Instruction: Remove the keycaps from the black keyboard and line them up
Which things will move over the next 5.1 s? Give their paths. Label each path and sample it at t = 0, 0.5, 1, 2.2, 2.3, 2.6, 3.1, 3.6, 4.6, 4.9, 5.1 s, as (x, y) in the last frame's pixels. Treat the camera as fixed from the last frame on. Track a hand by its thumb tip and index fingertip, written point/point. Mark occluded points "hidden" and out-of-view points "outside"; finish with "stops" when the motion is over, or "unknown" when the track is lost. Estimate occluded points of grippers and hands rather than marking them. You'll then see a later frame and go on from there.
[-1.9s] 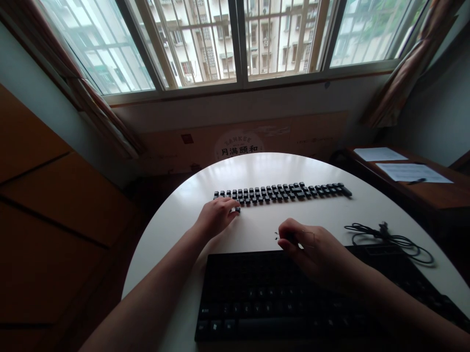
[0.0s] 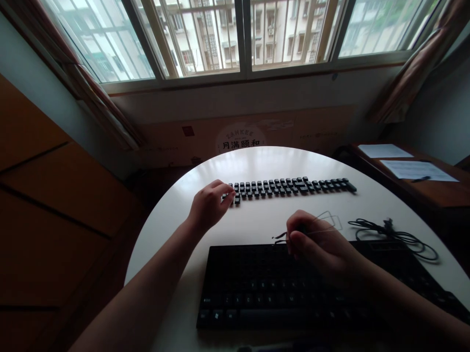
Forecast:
wire keycap puller: (305, 232) (280, 261) (276, 271) (317, 227) (315, 228) (309, 236) (297, 243) (301, 235) stops
black keycap: hidden hidden hidden (287, 234) (285, 234) (283, 240) (276, 241) (246, 198) (245, 202) stops
left hand: (234, 194)/(234, 195) (279, 237)/(272, 239) (279, 238)/(269, 244) (281, 234)/(279, 228) (283, 241)/(282, 228) (280, 247)/(281, 239) (274, 247)/(276, 239) (243, 201)/(250, 201) (240, 200)/(245, 198) stops
right hand: (288, 239)/(288, 243) (262, 273)/(267, 276) (259, 285)/(267, 287) (298, 235)/(301, 237) (298, 235)/(301, 237) (288, 244)/(291, 245) (280, 250)/(285, 249) (285, 240)/(289, 241) stops

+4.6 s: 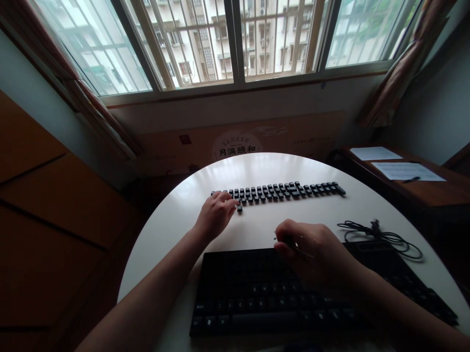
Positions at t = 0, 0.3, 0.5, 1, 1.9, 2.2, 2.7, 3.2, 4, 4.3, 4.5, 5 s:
wire keycap puller: (289, 241) (288, 240) (288, 240) (290, 240) (310, 236) (276, 270) (277, 268) (272, 291) (306, 266) (302, 257) (317, 254) (299, 265)
black keycap: hidden hidden hidden hidden hidden hidden hidden hidden (267, 243) (264, 236) (259, 232) (270, 246)
left hand: (234, 207)/(239, 205) (239, 210)/(240, 208) (237, 208)/(239, 208) (236, 208)/(237, 207) (265, 231)/(259, 237) (272, 238)/(270, 238) (270, 240)/(264, 246) (267, 239)/(264, 246) (271, 241)/(271, 247) (268, 237)/(266, 246) (265, 232)/(262, 242) (274, 252)/(273, 256)
right hand: (274, 246)/(280, 247) (274, 246)/(279, 246) (274, 245)/(279, 246) (274, 246)/(280, 246) (294, 240)/(294, 245) (263, 281)/(267, 283) (263, 276)/(269, 281) (256, 303)/(264, 302) (289, 262)/(286, 267) (293, 254)/(286, 261) (306, 244)/(297, 252) (280, 254)/(268, 245)

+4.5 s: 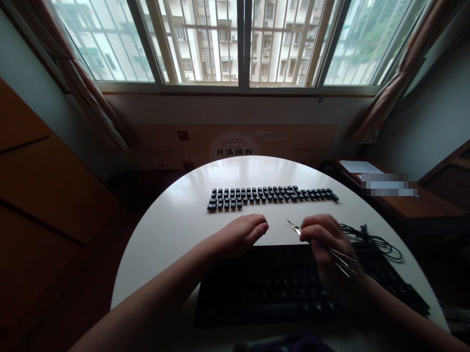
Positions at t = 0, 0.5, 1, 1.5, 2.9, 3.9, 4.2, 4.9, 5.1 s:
wire keycap puller: (320, 247) (302, 258) hidden hidden (336, 219) (286, 258) (286, 262) (289, 276) (304, 244)
black keycap: (265, 227) (278, 238) (263, 222) (250, 208) stops
black keycap: hidden hidden hidden hidden hidden hidden hidden (269, 280) (275, 257)
left hand: (270, 228)/(265, 238) (279, 246)/(277, 251) (231, 192)/(228, 206) (212, 184)/(214, 199) (260, 241)/(248, 246) (272, 249)/(255, 250) stops
right hand: (310, 239)/(302, 246) (284, 249)/(274, 239) (266, 226)/(265, 223) (252, 210)/(250, 206) (341, 193)/(317, 209) (278, 264)/(280, 271) (277, 270)/(281, 277) (276, 290)/(281, 292) (295, 249)/(294, 257)

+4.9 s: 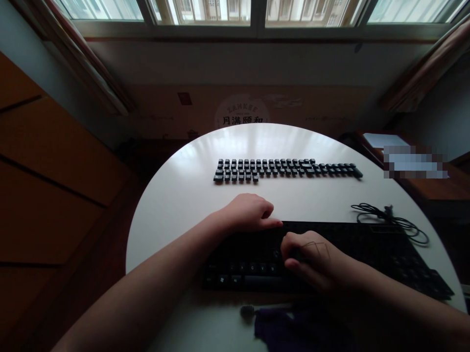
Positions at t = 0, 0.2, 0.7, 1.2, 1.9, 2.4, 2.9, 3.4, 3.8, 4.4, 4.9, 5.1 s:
wire keycap puller: (300, 253) (322, 224) (330, 237) (333, 233) (315, 235) hidden hidden hidden (317, 191) (316, 235) (311, 232) (309, 234)
black keycap: (278, 255) (285, 234) (288, 213) (278, 204) (289, 214) (274, 185) (262, 179) stops
left hand: (281, 224)/(261, 223) (281, 224)/(261, 222) (290, 215)/(277, 220) (279, 207)/(275, 214) (292, 218)/(283, 226) (264, 212)/(250, 216) (262, 215)/(251, 217) (261, 215)/(252, 216) (264, 214)/(249, 218) (268, 209)/(251, 216) stops
right hand: (285, 267)/(290, 267) (311, 228)/(308, 235) (310, 235)/(307, 236) (315, 226)/(311, 231) (297, 225)/(285, 215) (274, 190)/(271, 188) (264, 184)/(260, 178) (261, 182)/(259, 176) (304, 168)/(285, 175) (304, 242)/(296, 238) (297, 238)/(300, 243) (297, 240)/(301, 247)

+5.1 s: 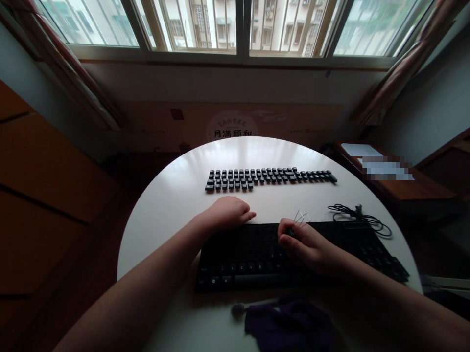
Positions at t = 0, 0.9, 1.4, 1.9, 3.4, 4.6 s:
wire keycap puller: (290, 233) (301, 229) (302, 225) (301, 238) hidden hidden
black keycap: hidden (277, 244) (270, 213) (268, 214) (272, 197) (257, 191)
left hand: (256, 216)/(241, 223) (254, 217)/(240, 223) (271, 215)/(262, 222) (268, 218)/(259, 224) (264, 230)/(248, 230) (260, 236)/(246, 231)
right hand: (279, 238)/(285, 246) (287, 238)/(287, 246) (291, 229)/(285, 226) (289, 236)/(284, 241) (273, 201)/(271, 200) (259, 193)/(254, 191)

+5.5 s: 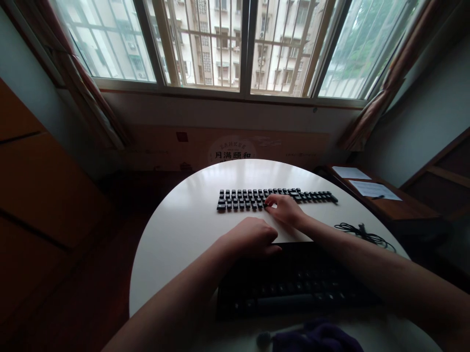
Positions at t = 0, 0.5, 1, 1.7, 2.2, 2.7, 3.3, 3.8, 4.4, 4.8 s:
wire keycap puller: hidden hidden (324, 240) (324, 253) (324, 269) (324, 261) (333, 250) (328, 254) (336, 249) (339, 264)
black keycap: hidden hidden hidden hidden (304, 268) (304, 268) (300, 242) (295, 233) (285, 235) (306, 247)
left hand: (278, 250)/(265, 248) (274, 248)/(263, 248) (279, 245)/(262, 247) (280, 244)/(262, 246) (280, 244)/(263, 246) (279, 243)/(263, 245) (279, 243)/(262, 246) (297, 240)/(290, 240) (287, 239)/(284, 242) (308, 257)/(303, 258)
right hand: (268, 207)/(265, 205) (288, 192)/(281, 199) (315, 243)/(307, 240) (314, 256)/(315, 264) (311, 278)/(314, 278) (312, 270)/(315, 274) (321, 252)/(316, 251) (322, 258)/(315, 261) (328, 247)/(319, 251) (324, 255)/(315, 250)

